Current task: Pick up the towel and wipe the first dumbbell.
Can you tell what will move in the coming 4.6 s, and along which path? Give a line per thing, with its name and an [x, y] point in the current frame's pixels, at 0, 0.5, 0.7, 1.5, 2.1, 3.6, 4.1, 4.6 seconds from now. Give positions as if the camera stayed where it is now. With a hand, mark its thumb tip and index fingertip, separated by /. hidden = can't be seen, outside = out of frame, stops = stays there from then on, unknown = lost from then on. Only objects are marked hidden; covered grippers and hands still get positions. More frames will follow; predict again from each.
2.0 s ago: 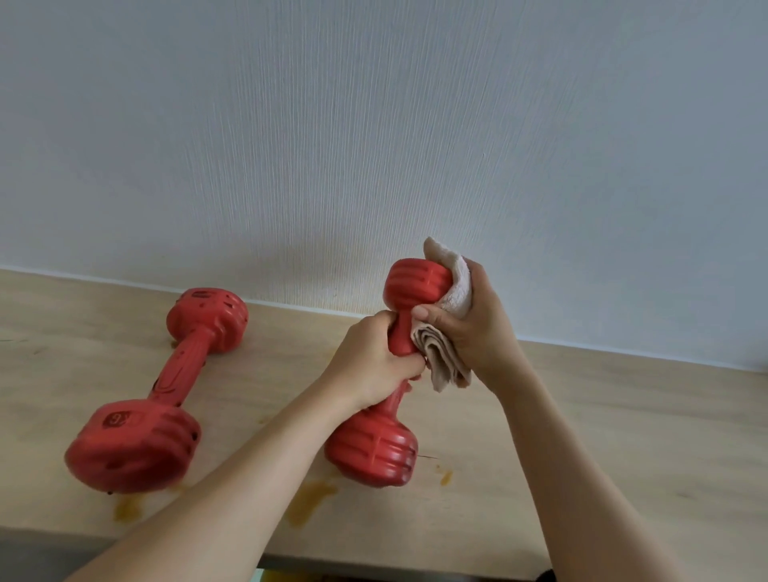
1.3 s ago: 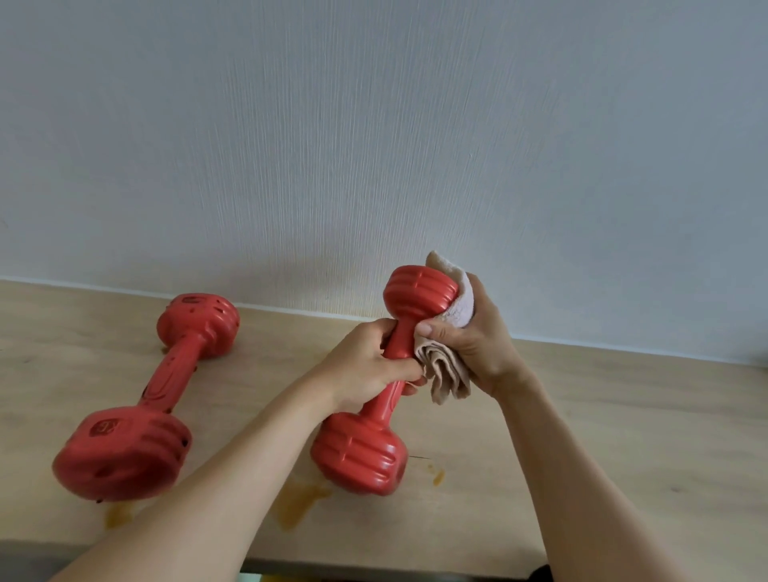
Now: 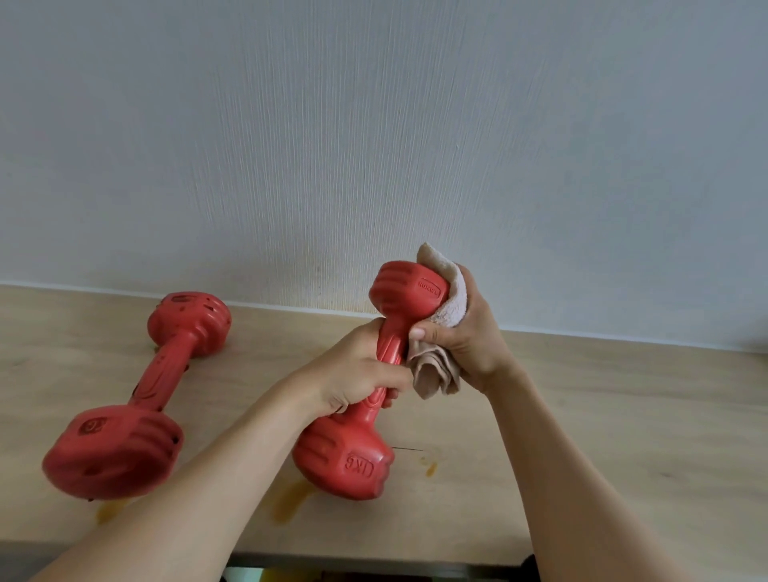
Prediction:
beige towel: [440, 324] [434, 317] [422, 311] [425, 316] [428, 332] [430, 307] [423, 303] [436, 314]
left hand: [406, 384]/[408, 354] [405, 350]/[383, 329] [396, 352]/[384, 336] [396, 366]/[390, 357] [394, 375]/[392, 363] [415, 367]/[404, 340] [412, 376]/[419, 362] [417, 368]/[410, 352]
right hand: [399, 333]/[420, 258] [389, 315]/[425, 262] [369, 309]/[418, 262] [381, 320]/[409, 263] [391, 326]/[415, 267] [378, 304]/[423, 245] [369, 307]/[420, 246] [392, 312]/[423, 256]

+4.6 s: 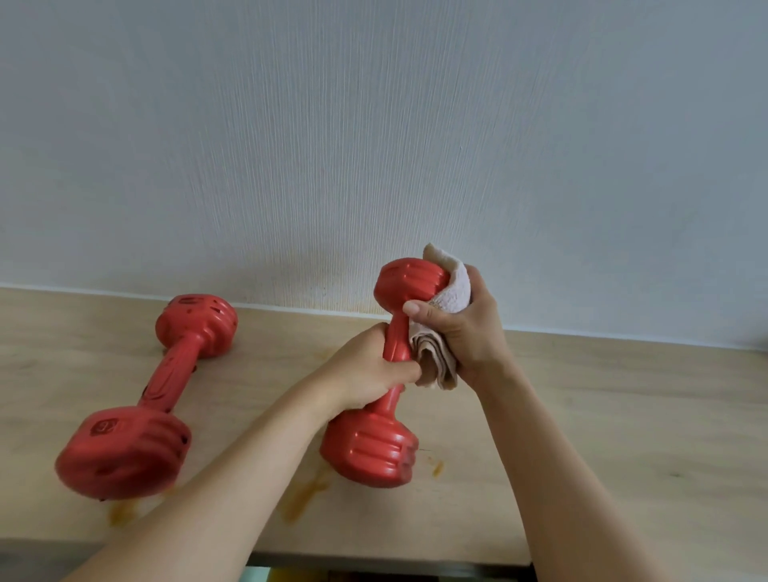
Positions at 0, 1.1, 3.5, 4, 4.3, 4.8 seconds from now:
red dumbbell: [391, 365] [364, 324] [333, 311] [347, 334] [352, 343] [360, 341]
beige towel: [442, 314] [461, 325] [485, 423] [437, 378] [468, 358] [471, 370]
left hand: [423, 368]/[416, 353] [397, 317]/[385, 309] [347, 296]/[335, 296] [368, 323]/[357, 317] [375, 330]/[370, 324] [388, 334]/[387, 331]
right hand: [398, 312]/[428, 256] [476, 278]/[435, 291] [489, 360]/[474, 381] [470, 316]/[438, 301] [511, 326]/[481, 317] [519, 330]/[488, 324]

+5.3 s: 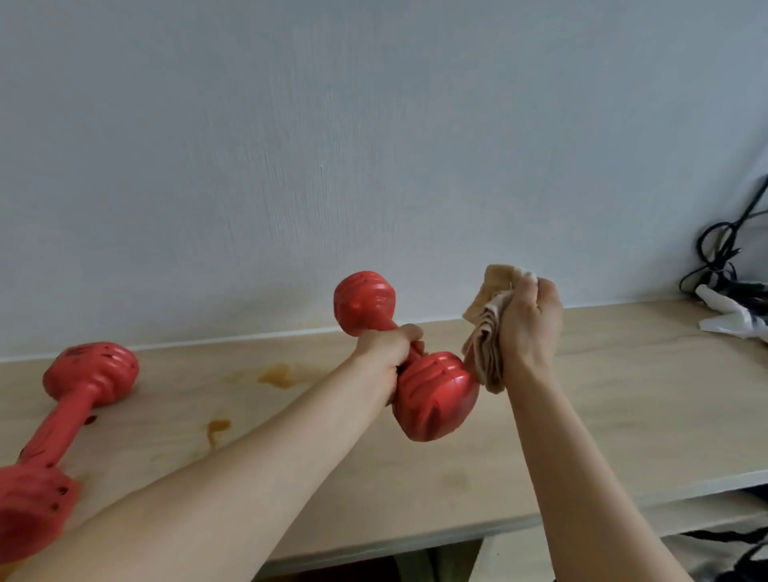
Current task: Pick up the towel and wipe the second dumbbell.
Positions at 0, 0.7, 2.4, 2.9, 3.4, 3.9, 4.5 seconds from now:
red dumbbell: [397, 346] [471, 350] [477, 345] stops
red dumbbell: [55, 432] [55, 432] [55, 432] [55, 432] [146, 413] [257, 403] [250, 417]
beige towel: [487, 326] [547, 337] [310, 390] [157, 460] [298, 392] [333, 381] [269, 405]
left hand: [424, 333]/[420, 341] [484, 345]/[485, 347] [261, 391]/[250, 368] [77, 474]/outside [136, 476]/[73, 437] [209, 471]/[195, 412] [202, 501]/[180, 409]
right hand: [529, 273]/[496, 277] [596, 285]/[570, 289] [330, 349]/[306, 349] [156, 400]/[128, 411] [318, 349]/[286, 357] [322, 332]/[327, 326] [268, 382]/[254, 351]

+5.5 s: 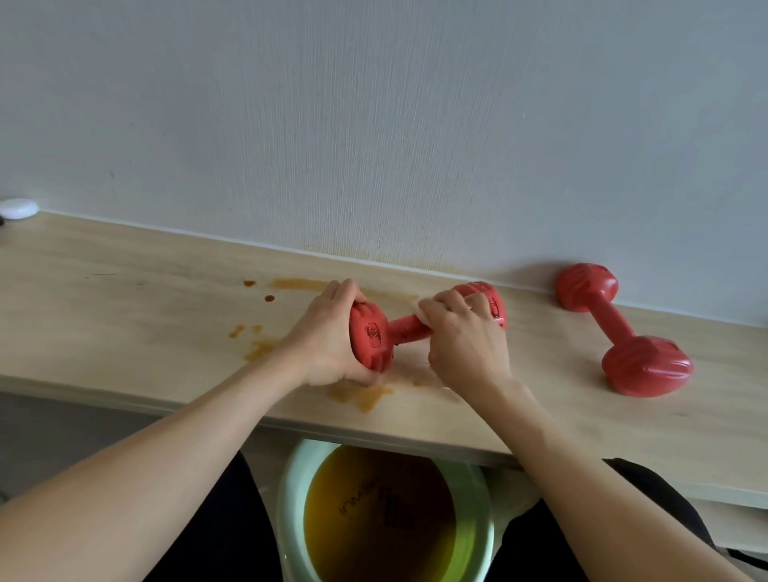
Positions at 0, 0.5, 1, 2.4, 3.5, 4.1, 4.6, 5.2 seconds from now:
red dumbbell: [420, 326] [417, 327] [414, 323] [409, 316] [398, 311] [399, 307] [392, 304] [392, 304]
beige towel: [425, 314] [429, 316] [445, 369] [418, 369] [436, 363] [447, 356] [442, 356] [436, 357]
left hand: [384, 383]/[368, 308] [383, 382]/[365, 309] [384, 378]/[364, 311] [385, 354]/[356, 299] [384, 342]/[352, 308] [379, 363]/[351, 287] [373, 347]/[346, 290] [376, 344]/[348, 292]
right hand: [443, 329]/[417, 306] [457, 341]/[428, 317] [450, 325]/[427, 309] [413, 337]/[385, 318] [423, 321]/[402, 308] [438, 305]/[417, 302] [431, 306]/[401, 288] [425, 306]/[404, 292]

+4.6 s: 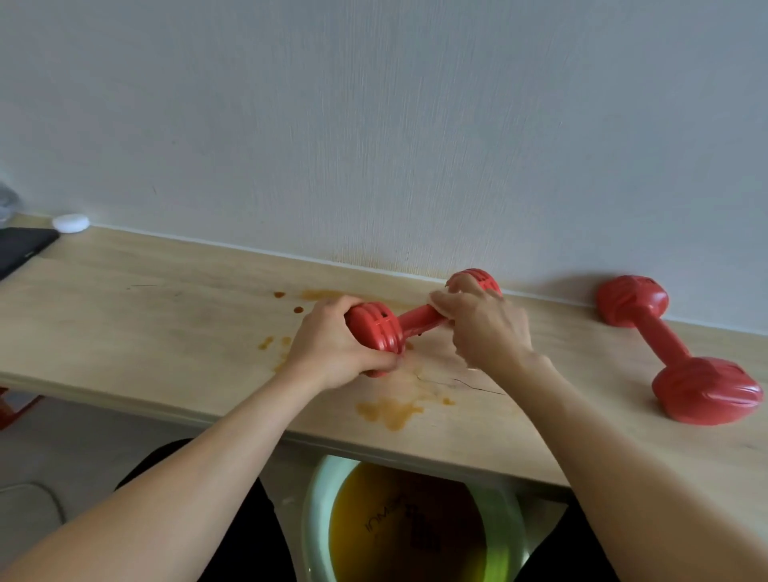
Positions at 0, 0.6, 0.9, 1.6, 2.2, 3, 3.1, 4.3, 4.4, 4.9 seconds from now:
beige towel: [474, 374] [467, 374] [475, 376] [448, 394] [461, 373] [441, 383] [443, 383] [448, 380] [457, 375] [443, 384]
left hand: [402, 363]/[375, 303] [405, 360]/[377, 306] [406, 362]/[377, 304] [405, 345]/[372, 312] [396, 338]/[375, 323] [399, 357]/[365, 297] [399, 360]/[369, 297] stops
right hand: [462, 320]/[431, 302] [456, 321]/[434, 306] [453, 320]/[428, 312] [418, 339]/[392, 332] [433, 318]/[409, 315] [413, 329]/[385, 321] [412, 328]/[387, 325] [427, 323]/[404, 318] [449, 320]/[425, 309] [421, 328]/[410, 330]

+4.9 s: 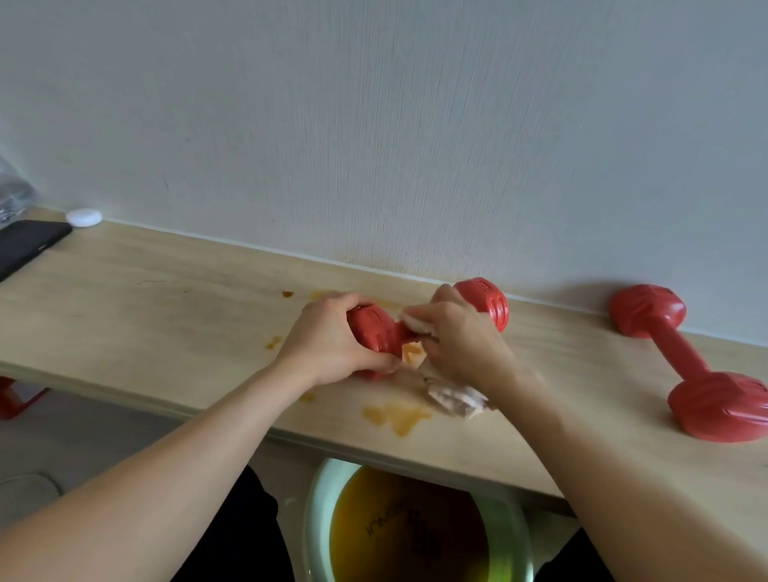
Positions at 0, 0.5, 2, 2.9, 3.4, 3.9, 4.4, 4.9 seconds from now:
red dumbbell: [425, 325] [423, 324] [416, 317] stops
beige towel: [451, 390] [455, 384] [438, 392] [444, 380] [450, 385] [486, 375] [451, 400] [431, 384]
left hand: [403, 366]/[379, 298] [404, 365]/[379, 300] [395, 336]/[368, 318] [399, 356]/[371, 297] [400, 356]/[375, 308] [401, 348]/[371, 308] [404, 347]/[370, 310] [399, 345]/[371, 316]
right hand: [431, 332]/[419, 334] [440, 329]/[426, 330] [409, 331]/[391, 331] [430, 322]/[409, 321] [433, 324]/[415, 320] [471, 315]/[481, 326] [412, 346]/[411, 355] [415, 337]/[408, 340]

